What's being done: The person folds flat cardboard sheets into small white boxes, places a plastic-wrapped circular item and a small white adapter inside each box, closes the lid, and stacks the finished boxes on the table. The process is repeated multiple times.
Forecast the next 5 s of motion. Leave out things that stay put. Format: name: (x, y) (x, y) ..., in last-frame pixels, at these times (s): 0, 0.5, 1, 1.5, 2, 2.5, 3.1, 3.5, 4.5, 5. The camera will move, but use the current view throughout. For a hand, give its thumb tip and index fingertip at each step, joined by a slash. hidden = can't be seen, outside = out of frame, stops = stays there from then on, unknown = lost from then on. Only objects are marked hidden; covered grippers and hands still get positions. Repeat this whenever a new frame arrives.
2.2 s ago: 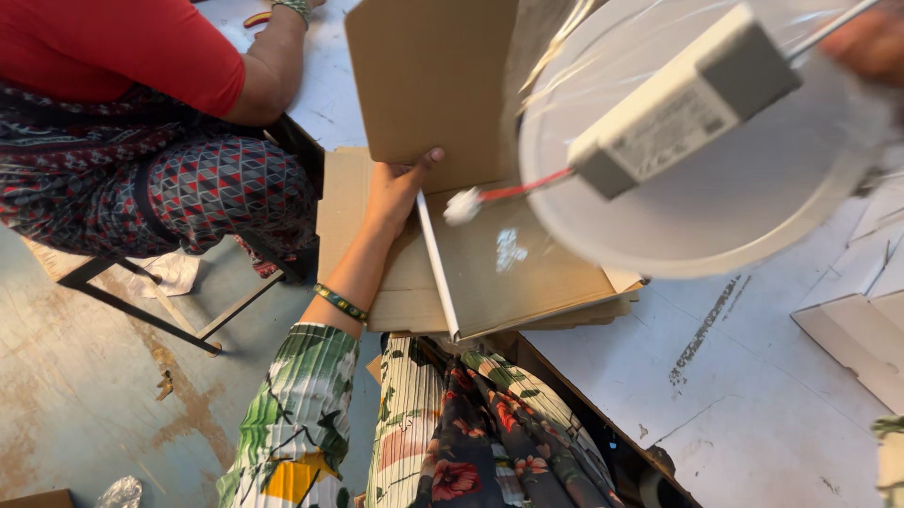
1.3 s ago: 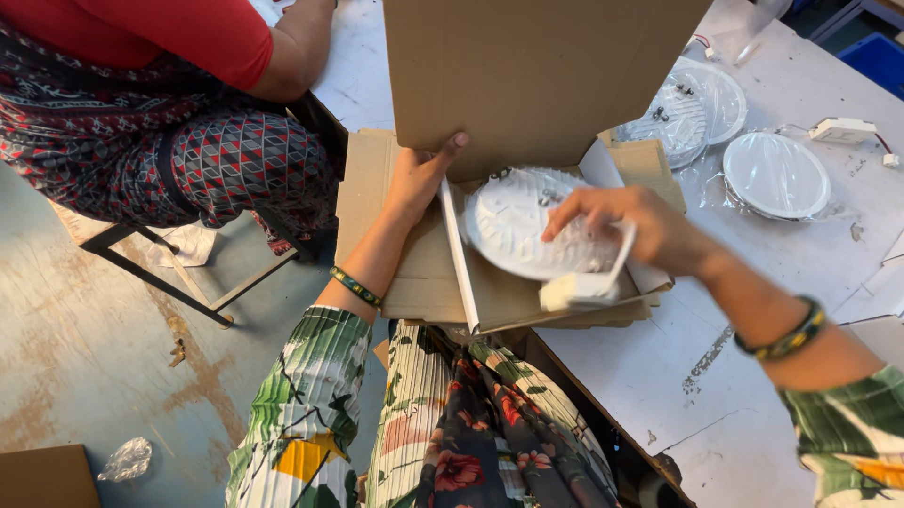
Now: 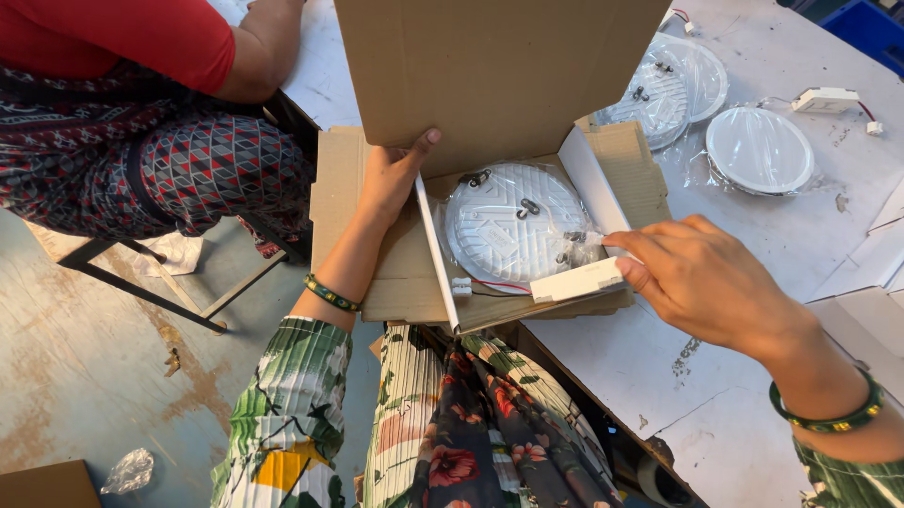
small white adapter with wires: (579, 281) (589, 262) (453, 222) (450, 238) (450, 238) (445, 234) (456, 228) (456, 228) (456, 228) hidden
left hand: (434, 134)/(429, 122) (437, 133)/(434, 124) (402, 120)/(410, 116) (407, 122)/(403, 109) (405, 124)/(407, 123) (406, 123)/(418, 138) (347, 95)/(339, 56) (400, 55)/(398, 46) (430, 77)/(480, 72) (460, 202)/(470, 162)
right hand: (614, 269)/(609, 238) (605, 260)/(586, 228) (450, 256)/(462, 198) (538, 238)/(530, 164) (493, 292)/(511, 194) (472, 170)/(441, 153) (629, 60)/(641, 42) (640, 10)/outside (793, 105)/(669, 69) (607, 224)/(608, 227)

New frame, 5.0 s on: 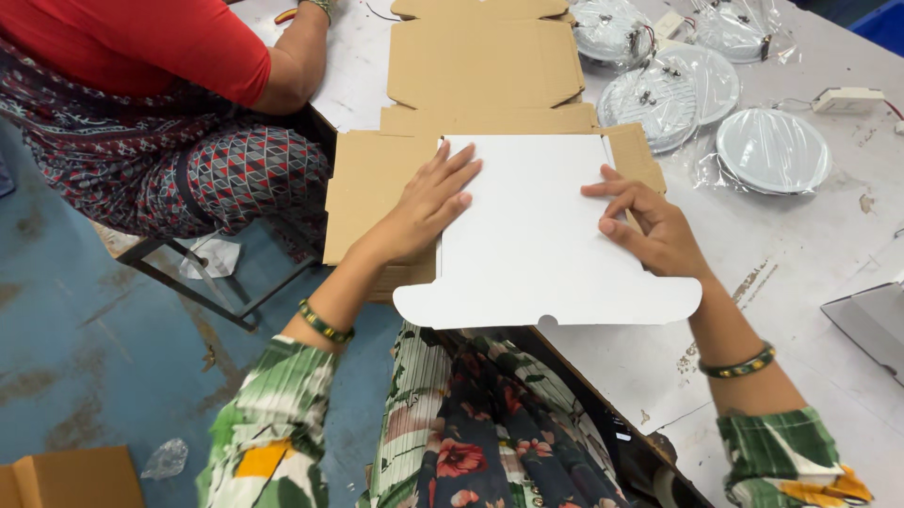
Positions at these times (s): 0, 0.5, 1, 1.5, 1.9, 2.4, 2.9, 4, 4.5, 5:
white cardboard box: (530, 229) (532, 245) (533, 243) (541, 244) (536, 241) (573, 232) (575, 188) (571, 167) (580, 162) (570, 171)
left hand: (468, 201)/(478, 164) (481, 264)/(456, 209) (465, 299)/(454, 239) (472, 302)/(447, 251) (474, 315)/(460, 270) (456, 292)/(448, 196) (439, 133)/(495, 131) (441, 76)/(501, 113) (449, 159)/(462, 97) (445, 129)/(474, 104)
right hand: (611, 222)/(612, 225) (594, 315)/(598, 240) (623, 303)/(613, 258) (685, 279)/(632, 242) (652, 291)/(627, 253) (817, 230)/(678, 181) (768, 132)/(684, 112) (781, 79)/(717, 78) (774, 91)/(731, 69) (760, 100)/(731, 78)

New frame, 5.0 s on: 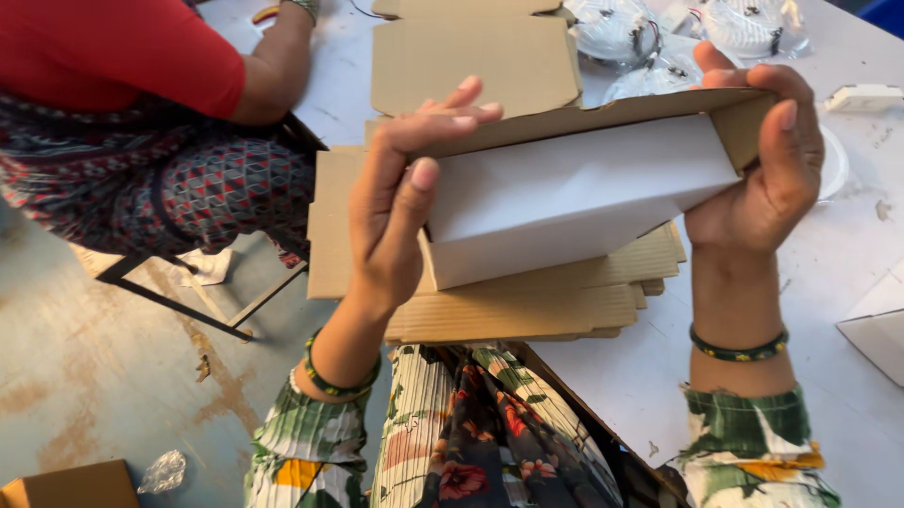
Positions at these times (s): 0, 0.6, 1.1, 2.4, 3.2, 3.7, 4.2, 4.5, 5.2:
white cardboard box: (572, 190) (573, 205) (562, 131) (459, 212) outside outside outside stops
stack of white boxes: (876, 327) (876, 327) (876, 327) (876, 327) (876, 327) (876, 327) outside outside outside
left hand: (430, 166)/(463, 135) (421, 224)/(453, 198) (453, 260)/(465, 239) (475, 103)/outside (343, 172)/(373, 171) (387, 228)/(398, 218) (377, 248)/(383, 235) (389, 261)/(397, 250) (374, 267)/(381, 253)
right hand: (786, 117)/(752, 92) (778, 159)/(734, 146) (820, 210)/(726, 202) (496, 140)/(498, 105) (846, 353)/outside outside (809, 344)/outside (840, 312)/(902, 356) outside

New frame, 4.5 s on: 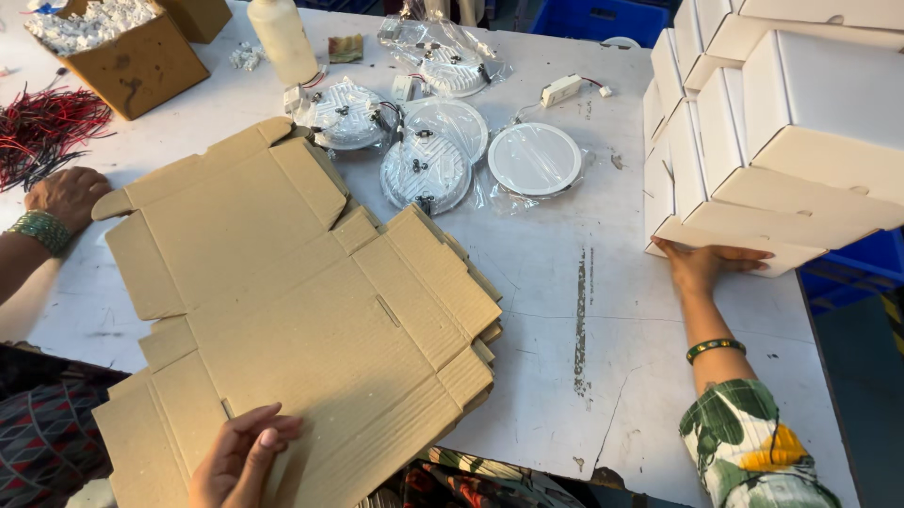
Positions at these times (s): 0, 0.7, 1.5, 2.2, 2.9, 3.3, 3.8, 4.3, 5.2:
foldable cardboard box blank: (290, 325) (290, 325) (290, 325) (290, 325) (290, 325) (290, 325) (307, 330) (323, 339) (347, 373)
stack of white boxes: (763, 190) (745, 139) (729, 120) (653, 197) stops
left hand: (268, 436)/(273, 416) (256, 451)/(258, 429) (250, 457)/(247, 437) (284, 410)/(286, 393) outside outside outside outside outside/(374, 505)
right hand: (648, 237)/(701, 241) (671, 166)/(764, 196) (659, 139)/(749, 169) (497, 262)/(489, 242) (499, 370)/(499, 327) (481, 411)/(491, 342) (511, 361)/(514, 315) (495, 385)/(496, 370) (475, 399)/(482, 389)

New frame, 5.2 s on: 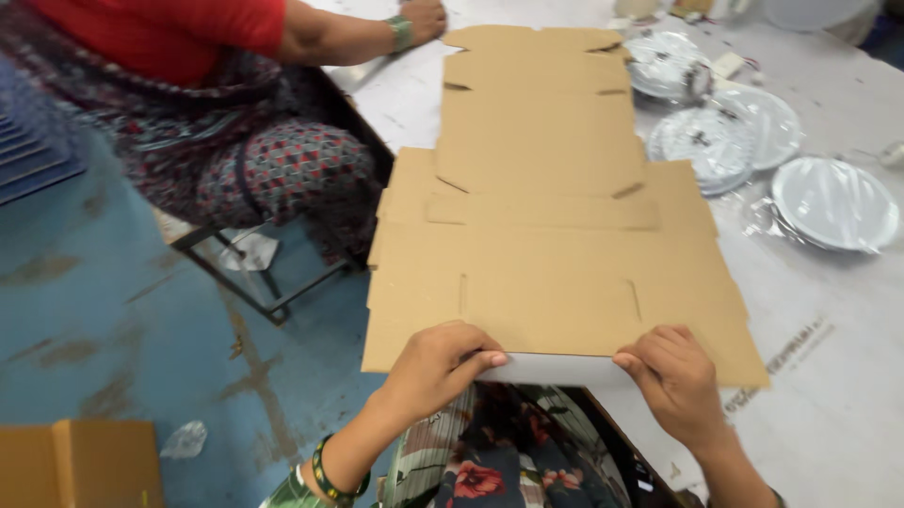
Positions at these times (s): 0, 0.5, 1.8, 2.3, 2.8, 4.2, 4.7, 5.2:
foldable cardboard box blank: (544, 254) (553, 244) (547, 252) (546, 251) (537, 264) (540, 278) (536, 268) (536, 267)
left hand: (499, 360)/(495, 356) (505, 339)/(494, 282) (496, 203)/(482, 171) (461, 187)/(474, 184) (438, 179)/(422, 166) (457, 209)/(445, 200) (462, 213)/(463, 195) (449, 209)/(440, 184)
right hand: (613, 357)/(622, 355) (596, 334)/(608, 292) (617, 213)/(636, 177) (648, 190)/(645, 184) (654, 192)/(645, 203) (636, 413)/(668, 259) (629, 414)/(637, 264) (642, 398)/(705, 258)

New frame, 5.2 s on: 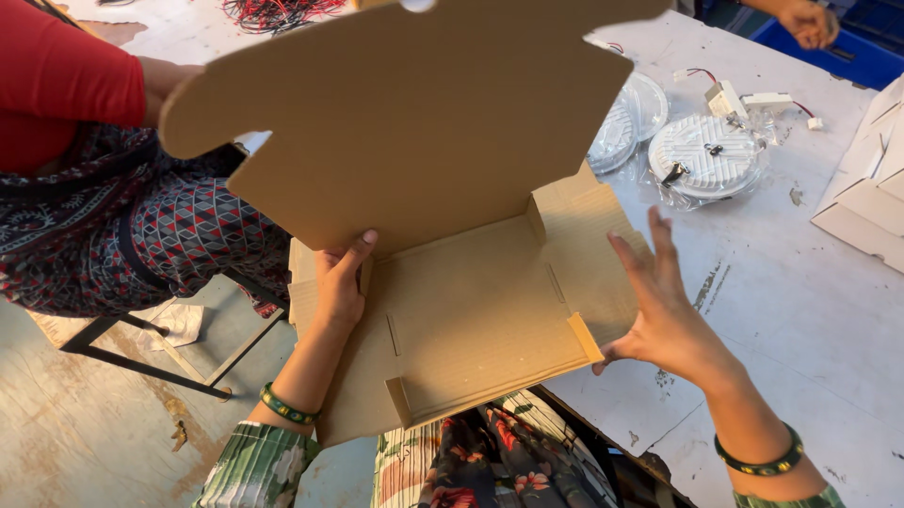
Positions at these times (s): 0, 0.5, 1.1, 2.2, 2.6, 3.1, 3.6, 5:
foldable cardboard box blank: (466, 275) (460, 270) (449, 256) (448, 256) (438, 263) (438, 261) (438, 255) (500, 229)
left hand: (369, 238)/(354, 214) (374, 226)/(365, 210) (358, 217)/(345, 202) (361, 221)/(356, 210) (361, 222)/(355, 213) (366, 221)/(364, 213) (365, 217)/(368, 210) (432, 177)/(435, 172)
right hand: (590, 375)/(610, 233) (597, 348)/(663, 210) (590, 294)/(630, 208) (578, 300)/(574, 237) (560, 326)/(515, 273) (513, 243)/(533, 192) (532, 231)/(535, 204) (550, 206)/(573, 155)

